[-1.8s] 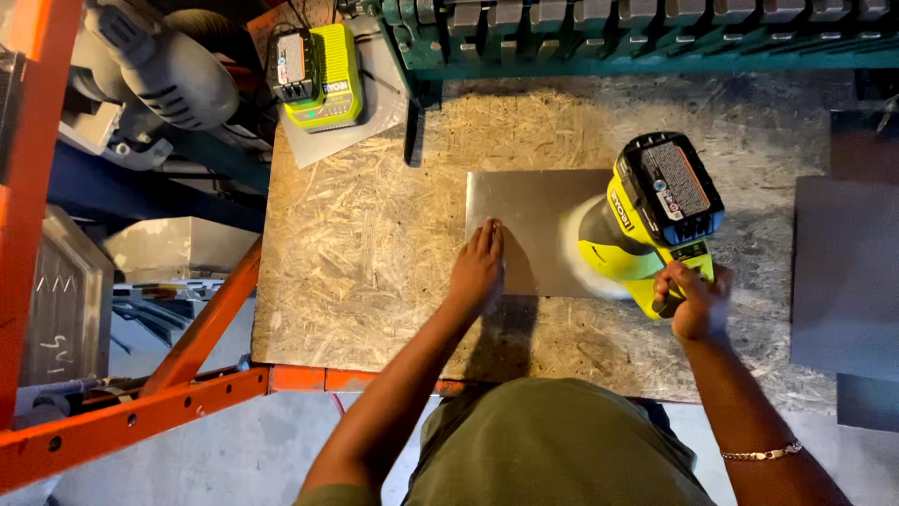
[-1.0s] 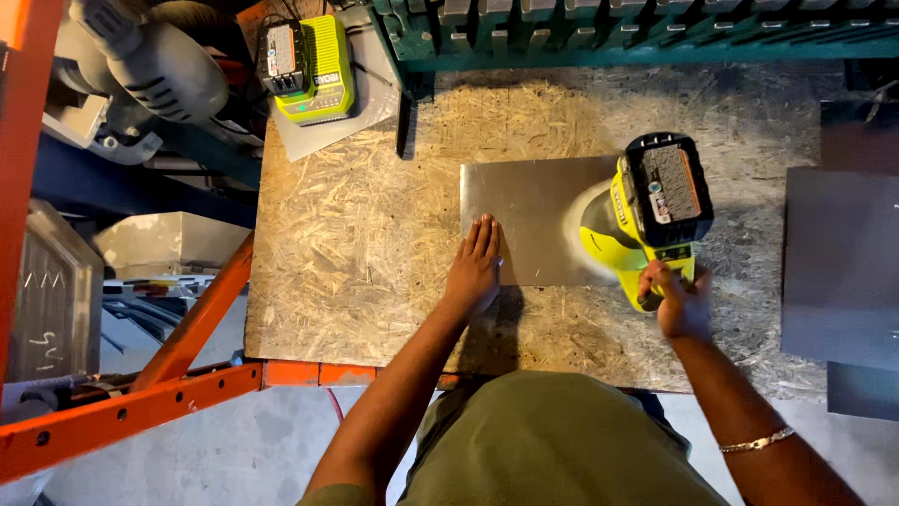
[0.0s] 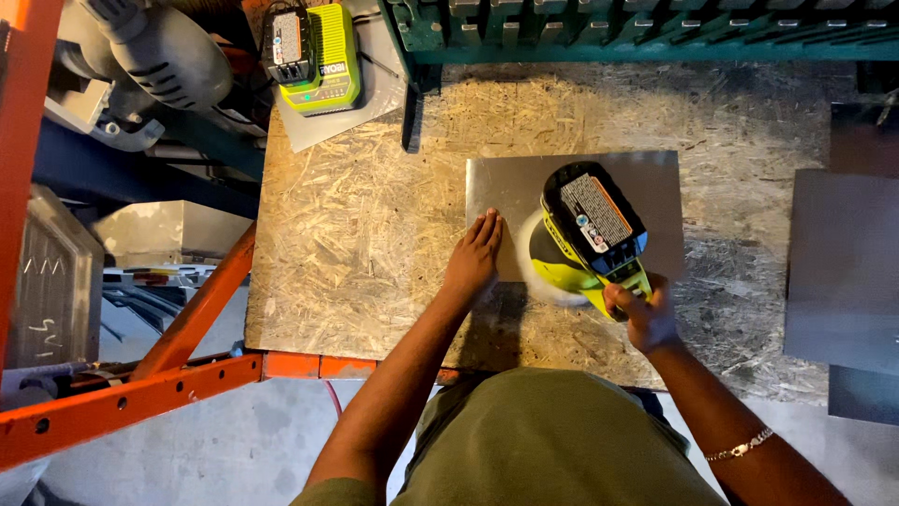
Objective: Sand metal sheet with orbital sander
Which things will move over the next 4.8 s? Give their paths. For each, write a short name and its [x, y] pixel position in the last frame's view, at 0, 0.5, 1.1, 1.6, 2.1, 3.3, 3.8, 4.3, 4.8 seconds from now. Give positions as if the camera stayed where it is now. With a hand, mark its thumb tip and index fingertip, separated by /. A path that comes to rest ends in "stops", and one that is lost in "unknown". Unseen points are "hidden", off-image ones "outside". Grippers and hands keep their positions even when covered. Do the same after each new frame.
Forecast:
lime green cordless orbital sander: [583, 239] [611, 251] [699, 241] [700, 168] [652, 160] [668, 214] [667, 157] [607, 162] [617, 210]
left hand: [487, 255]/[501, 219] [515, 261]/[501, 219] stops
right hand: [603, 282]/[607, 305] [631, 302]/[635, 322] [712, 287]/[699, 311] [718, 201]/[718, 216] [669, 187]/[668, 203] [675, 250]/[668, 274] [677, 180]/[688, 196] [660, 205]/[616, 213] [631, 252]/[630, 272]

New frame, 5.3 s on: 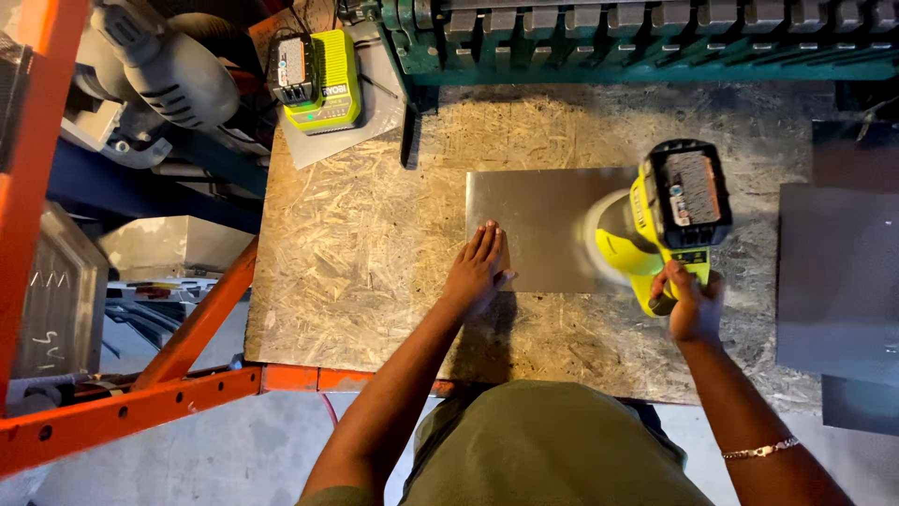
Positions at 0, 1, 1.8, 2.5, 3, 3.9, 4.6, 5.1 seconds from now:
lime green cordless orbital sander: [663, 225] [555, 166] [529, 173] [683, 176] [683, 182] [549, 166] [489, 174] [540, 180]
left hand: [511, 274]/[499, 231] [510, 280]/[510, 253] [497, 282]/[513, 262] stops
right hand: [667, 258]/[657, 286] [562, 189]/[566, 217] [535, 199]/[543, 223] [685, 201]/[679, 221] [687, 213]/[677, 233] [542, 186]/[547, 220] [496, 194]/[509, 231] [538, 207]/[549, 229]

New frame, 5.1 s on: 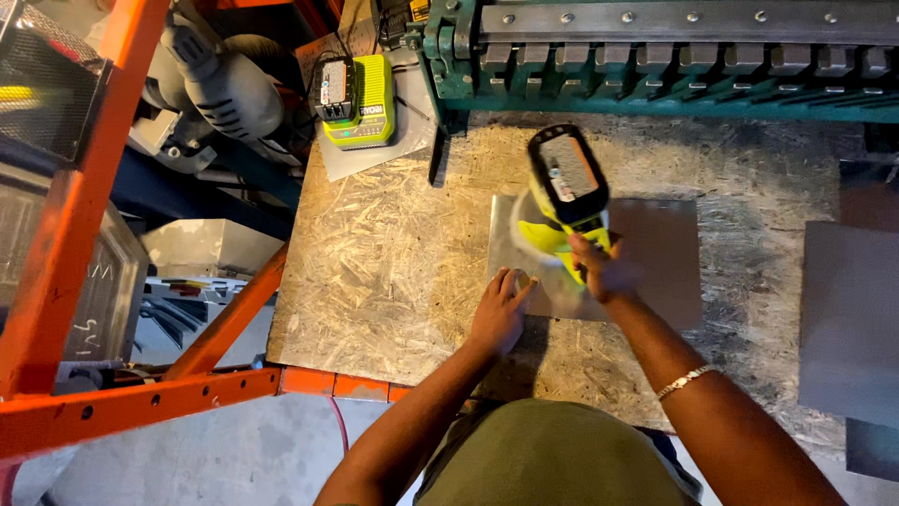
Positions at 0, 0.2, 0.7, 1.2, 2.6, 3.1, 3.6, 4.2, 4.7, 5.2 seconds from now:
lime green cordless orbital sander: [565, 204] [606, 202] [727, 204] [701, 217] [542, 206] [529, 210] [539, 219] [662, 208] [734, 225] [689, 235]
left hand: [523, 302]/[535, 280] [523, 302]/[536, 281] [516, 309]/[537, 281] [514, 308]/[536, 280] [536, 314]/[547, 302] [550, 326]/[550, 301] [558, 327]/[549, 296] stops
right hand: [561, 230]/[571, 252] [608, 235]/[615, 247] [731, 231]/[746, 243] [706, 249]/[707, 262] [542, 233]/[552, 269] [535, 238]/[544, 259] [548, 252]/[560, 283] [660, 240]/[661, 254] [731, 257]/[725, 277] [681, 269]/[670, 293]

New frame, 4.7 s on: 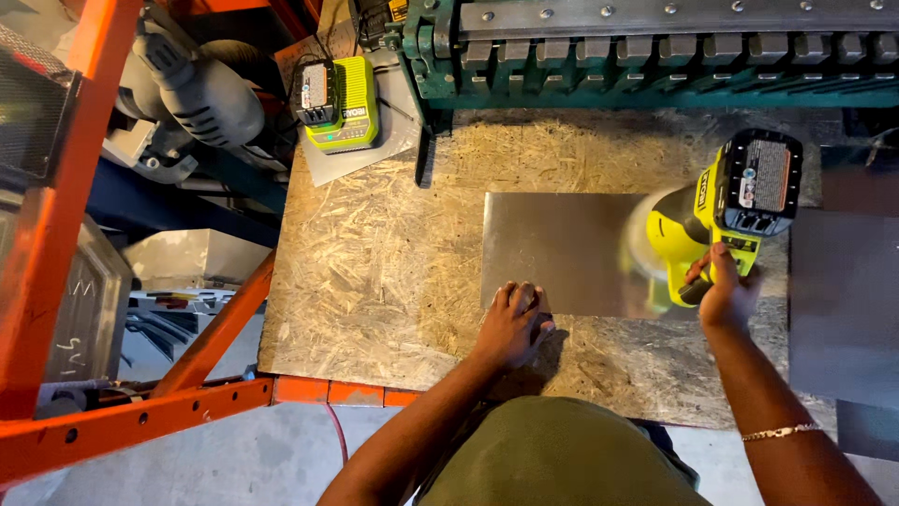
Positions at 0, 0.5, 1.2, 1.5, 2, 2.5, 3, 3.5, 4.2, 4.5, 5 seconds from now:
lime green cordless orbital sander: [719, 214] [676, 225] [610, 217] [592, 219] [618, 212] [659, 217] [722, 229] [638, 226] [594, 207] [607, 203] [630, 217]
right hand: [717, 246]/[712, 266] [669, 259]/[659, 284] [611, 248]/[614, 271] [589, 254]/[588, 282] [621, 242]/[623, 265] [658, 252]/[651, 277] [717, 264]/[709, 281] [640, 254]/[641, 268] [597, 237]/[598, 257] [609, 231]/[616, 251] [631, 246]/[632, 266]

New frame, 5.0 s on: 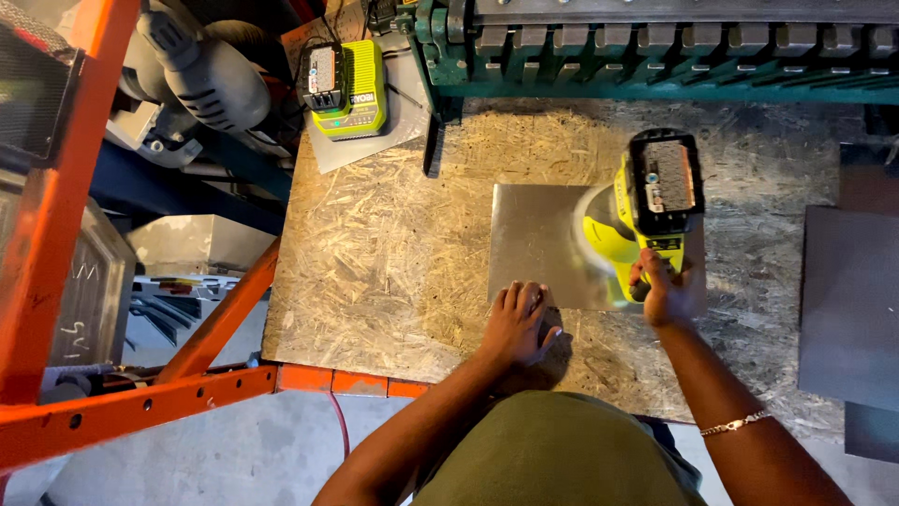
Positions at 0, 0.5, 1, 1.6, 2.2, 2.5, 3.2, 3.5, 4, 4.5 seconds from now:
lime green cordless orbital sander: [643, 212] [712, 202] [645, 212] [570, 199] [534, 206] [557, 203] [681, 190] [698, 202] [734, 224] [693, 252]
right hand: [643, 243]/[643, 263] [709, 234]/[704, 257] [640, 238]/[636, 259] [566, 229]/[570, 252] [532, 239]/[541, 275] [566, 250]/[576, 264] [681, 213]/[670, 239] [698, 236]/[695, 254] [729, 259]/[714, 282] [697, 295]/[683, 318]

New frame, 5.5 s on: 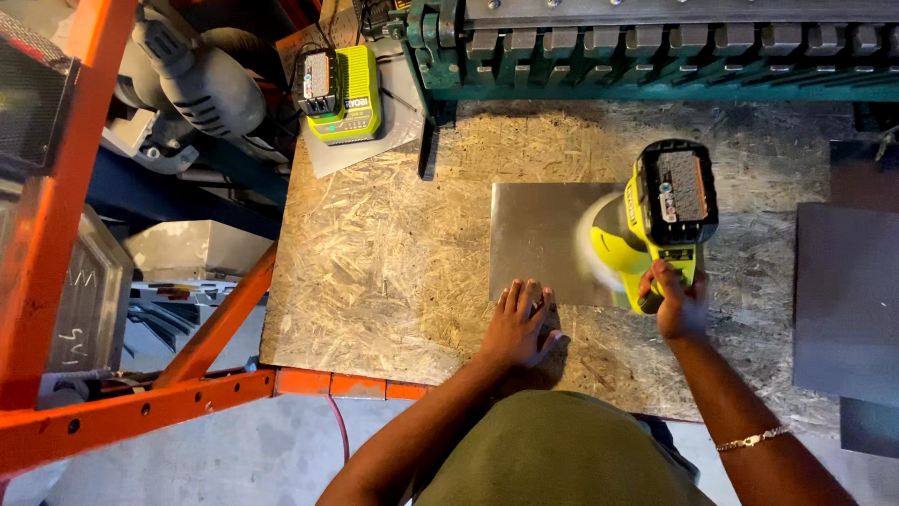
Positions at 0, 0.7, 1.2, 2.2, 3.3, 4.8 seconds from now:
lime green cordless orbital sander: [653, 224] [714, 238] [656, 225] [715, 235] [700, 246] [766, 273]
right hand: [656, 256]/[648, 282] [710, 273]/[688, 296] [661, 257]/[650, 282] [712, 270]/[699, 289] [696, 278]/[679, 302] [762, 313]/[739, 335]

